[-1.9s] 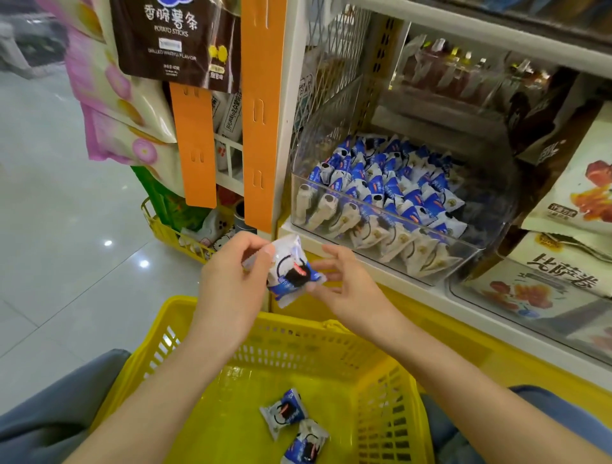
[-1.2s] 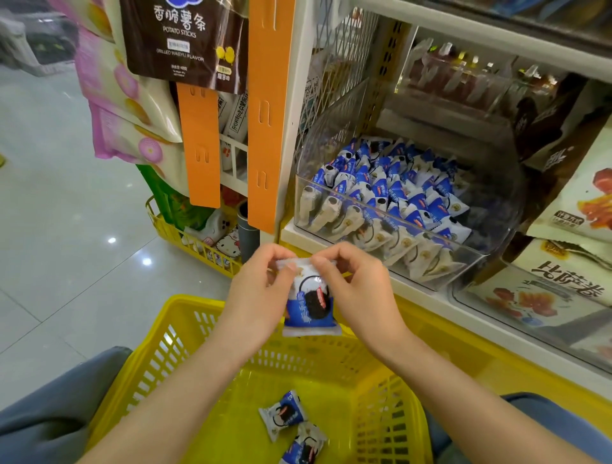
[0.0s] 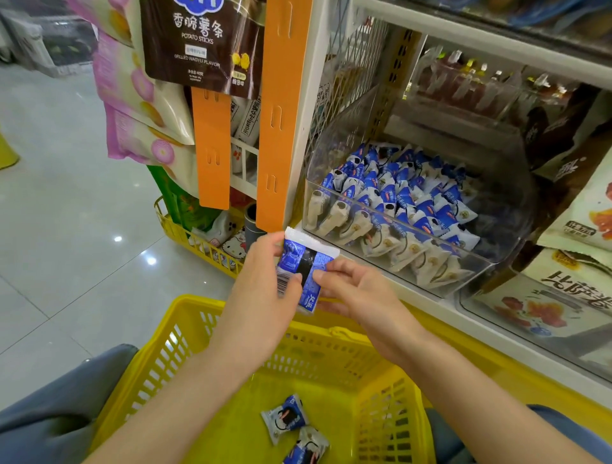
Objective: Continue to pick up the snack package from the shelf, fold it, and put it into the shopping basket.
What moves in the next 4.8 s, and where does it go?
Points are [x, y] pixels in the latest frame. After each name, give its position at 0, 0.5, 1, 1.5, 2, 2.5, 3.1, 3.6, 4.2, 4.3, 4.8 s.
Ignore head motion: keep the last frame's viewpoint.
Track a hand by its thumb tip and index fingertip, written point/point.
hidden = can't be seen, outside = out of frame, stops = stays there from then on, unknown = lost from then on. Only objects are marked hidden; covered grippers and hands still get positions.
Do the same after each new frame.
blue and white cookie packet: [303, 270] [315, 278] [310, 285] [302, 281] [338, 234] [324, 158] [324, 152] [287, 183] [330, 162] [371, 131] [417, 139]
blue and white cookie packet: hidden hidden hidden hidden hidden hidden [409, 144] [345, 201] [313, 233] [314, 216] [326, 182]
left hand: [300, 271]/[298, 229] [318, 272]/[312, 235] [293, 267]/[297, 252] [329, 272]/[313, 250] [337, 234]/[343, 227] [321, 149]/[324, 141] [320, 146]/[327, 137] [276, 175]/[306, 170] [324, 232]/[311, 202] [326, 223]/[324, 201] [339, 188]/[330, 164]
right hand: [310, 274]/[307, 269] [315, 270]/[318, 263] [305, 277]/[322, 274] [306, 277]/[322, 239] [335, 246]/[334, 233] [405, 140]/[407, 147] [414, 132]/[414, 143] [358, 185]/[359, 193] [327, 145]/[330, 174] [378, 112]/[373, 145] [409, 141]/[418, 140]

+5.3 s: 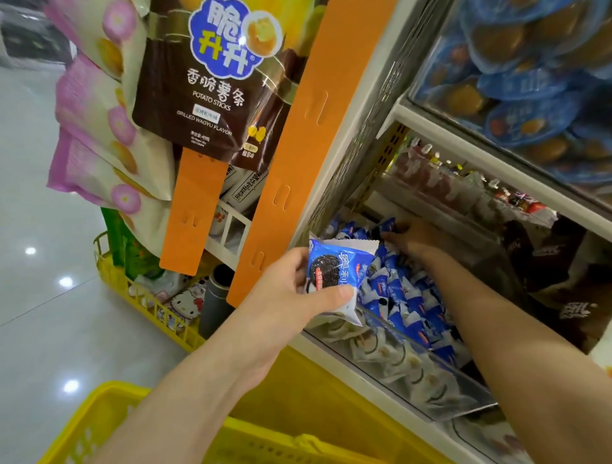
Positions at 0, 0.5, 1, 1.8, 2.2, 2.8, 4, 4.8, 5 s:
blue and white cookie packet: [338, 278] [337, 283] [328, 276] [331, 276] [333, 276] [333, 277] [301, 395] [345, 382] [332, 377]
left hand: [354, 292]/[344, 256] [353, 299]/[344, 262] [343, 292]/[334, 254] [343, 291]/[336, 252] [347, 292]/[339, 252] [347, 291]/[337, 251] [307, 342]/[316, 357] [298, 362]/[330, 365] [286, 350]/[314, 353]
right hand: [380, 231]/[387, 238] [385, 239]/[391, 244] [376, 223]/[372, 233] [365, 215]/[378, 226] [389, 206]/[391, 220] [377, 231]/[379, 235] [312, 368]/[309, 368] [363, 371]/[353, 379] [366, 391]/[358, 375]

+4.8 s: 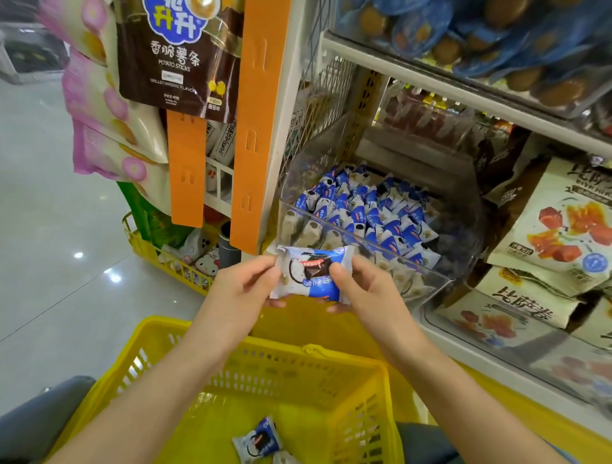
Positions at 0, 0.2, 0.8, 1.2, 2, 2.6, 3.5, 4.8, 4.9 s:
blue and white cookie packet: [313, 274] [300, 269] [299, 294] [306, 237] [380, 170] hidden hidden hidden hidden
blue and white cookie packet: hidden hidden hidden hidden hidden hidden [371, 179] [278, 335] [282, 304]
left hand: [276, 264]/[299, 261] [266, 257]/[290, 259] [285, 268]/[295, 270] [292, 233]/[290, 219] [322, 224]/[325, 227] [323, 227]/[327, 230] [311, 218]/[318, 195] [271, 288]/[277, 302] [282, 303]/[277, 299]
right hand: [327, 266]/[318, 271] [324, 273]/[313, 258] [304, 272]/[303, 263] [309, 245]/[298, 235] [375, 175]/[380, 178] [395, 170]/[395, 185] [379, 165]/[385, 162] [272, 294]/[272, 298] [294, 275]/[294, 279]

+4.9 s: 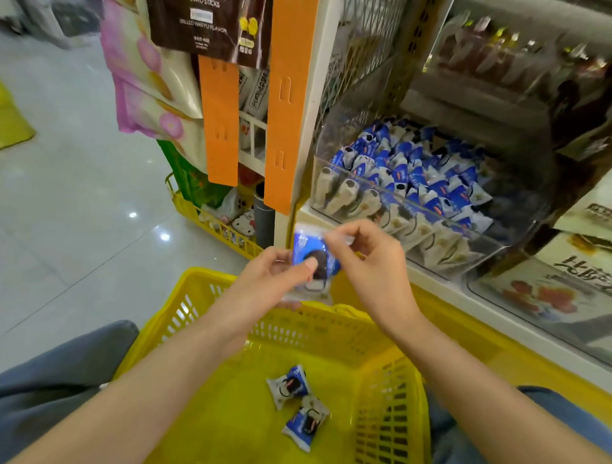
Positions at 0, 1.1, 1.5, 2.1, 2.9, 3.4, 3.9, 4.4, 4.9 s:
blue and white cookie packet: [315, 263] [308, 308] [304, 262] [313, 272] [302, 279] [313, 262] [406, 150] [463, 122] [433, 135]
left hand: [314, 261]/[310, 258] [300, 261]/[303, 273] [281, 243]/[318, 272] [302, 260]/[294, 237] [290, 258]/[305, 265] [313, 259]/[322, 244] [372, 173]/[369, 148] [365, 170]/[361, 185] [364, 169]/[363, 180]
right hand: [327, 234]/[327, 238] [302, 269]/[304, 266] [323, 266]/[319, 264] [324, 257]/[318, 258] [312, 263]/[304, 260] [321, 260]/[326, 241] [410, 155]/[418, 140] [451, 127]/[472, 121] [433, 138]/[436, 141]

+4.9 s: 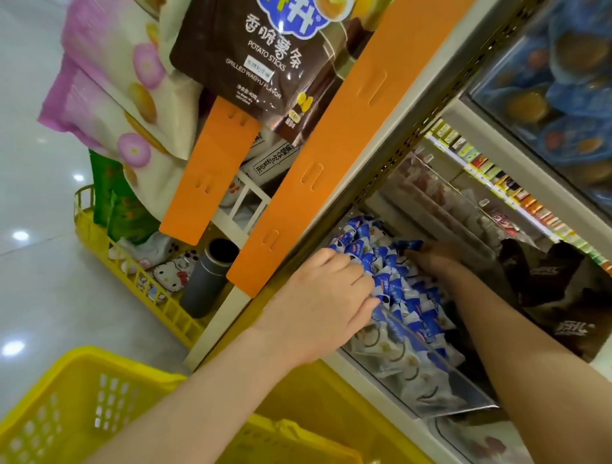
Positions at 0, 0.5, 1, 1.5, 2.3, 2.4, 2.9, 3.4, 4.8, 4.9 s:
blue and white cookie packet: hidden hidden hidden hidden [410, 292] [408, 303] [339, 373] [337, 388] [375, 346] [385, 327]
left hand: [381, 291]/[366, 294] [378, 291]/[365, 293] [377, 294]/[365, 297] [374, 299]/[370, 295] [407, 309]/[387, 279] [395, 323]/[376, 284] [328, 327]/[339, 340] [335, 374]/[349, 345] [360, 340]/[369, 326] [373, 322]/[385, 307]
right hand: [408, 251]/[414, 257] [423, 243]/[420, 253] [415, 260]/[422, 269] [415, 246]/[418, 261] [431, 284]/[428, 289] [437, 300]/[440, 310] [356, 336]/[337, 333] [335, 361]/[319, 347] [381, 368]/[389, 330] [411, 334]/[406, 309]

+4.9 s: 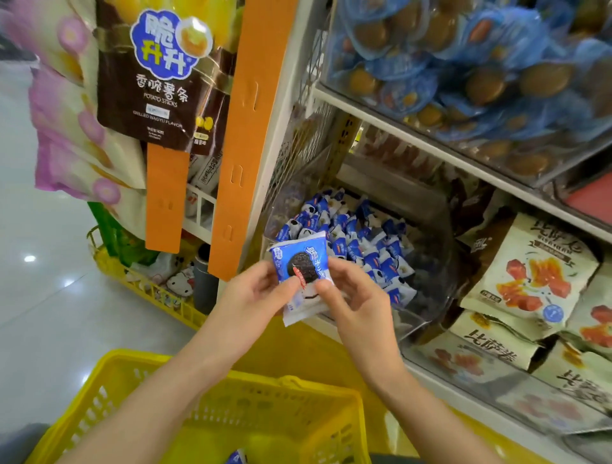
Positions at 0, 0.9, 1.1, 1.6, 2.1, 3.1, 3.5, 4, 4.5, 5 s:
blue and white cookie packet: [302, 277] [312, 208] [315, 210] [286, 233] [337, 211] [364, 209] [371, 214] hidden hidden hidden
blue and white cookie packet: hidden hidden [394, 209] [315, 272] [270, 287] [276, 261] [277, 254] [273, 279] [264, 314] [280, 262]
left hand: [297, 277]/[306, 264] [311, 208]/[313, 197] [310, 209]/[317, 206] [276, 225]/[300, 219] [286, 288]/[286, 264] [290, 260]/[284, 234] [291, 251]/[284, 226] [270, 259]/[284, 251] [264, 269]/[265, 290] [271, 265]/[266, 259]
right hand: [315, 278]/[312, 261] [389, 214]/[386, 229] [412, 190]/[401, 207] [325, 228]/[316, 241] [344, 197]/[338, 211] [365, 206]/[368, 213] [369, 208]/[373, 221] [314, 219]/[308, 226] [267, 278]/[267, 288] [306, 254]/[307, 253]

